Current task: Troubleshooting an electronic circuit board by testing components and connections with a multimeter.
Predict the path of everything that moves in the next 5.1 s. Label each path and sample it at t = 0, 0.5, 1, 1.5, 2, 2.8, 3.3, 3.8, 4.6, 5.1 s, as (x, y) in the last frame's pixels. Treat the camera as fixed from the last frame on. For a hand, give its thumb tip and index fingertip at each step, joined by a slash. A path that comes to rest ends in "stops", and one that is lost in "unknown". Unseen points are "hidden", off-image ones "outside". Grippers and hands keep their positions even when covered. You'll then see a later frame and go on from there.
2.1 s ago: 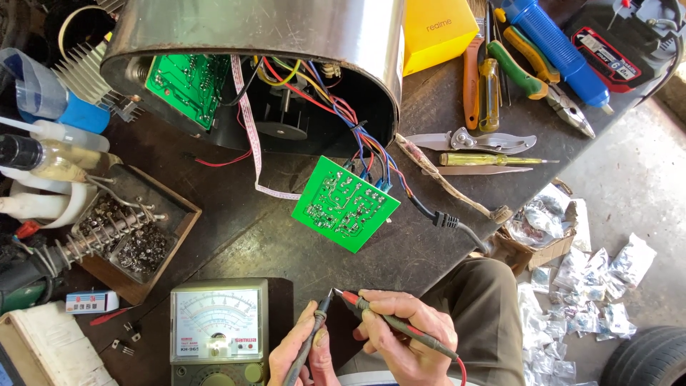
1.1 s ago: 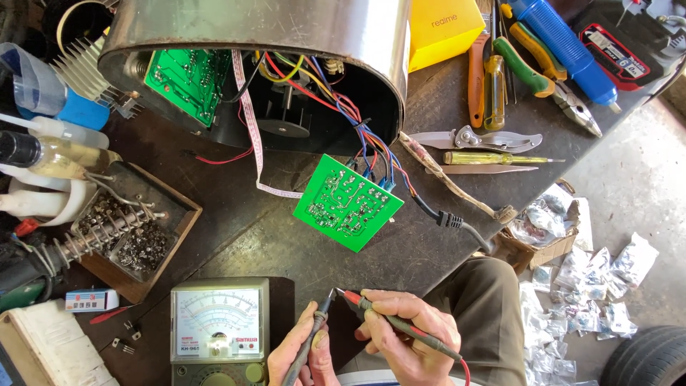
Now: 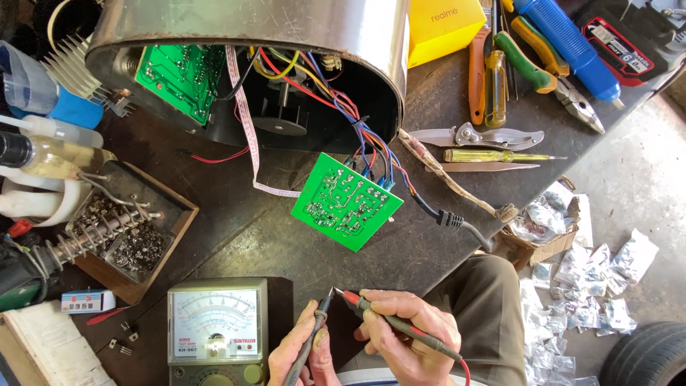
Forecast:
left hand: (323, 334)/(312, 322) (323, 335)/(312, 322) (324, 337)/(312, 323) (325, 336)/(311, 324) (325, 334)/(313, 321) (324, 336)/(311, 321) (325, 335)/(311, 323) (324, 336)/(309, 323) (325, 337)/(310, 323) (316, 348)/(308, 330)

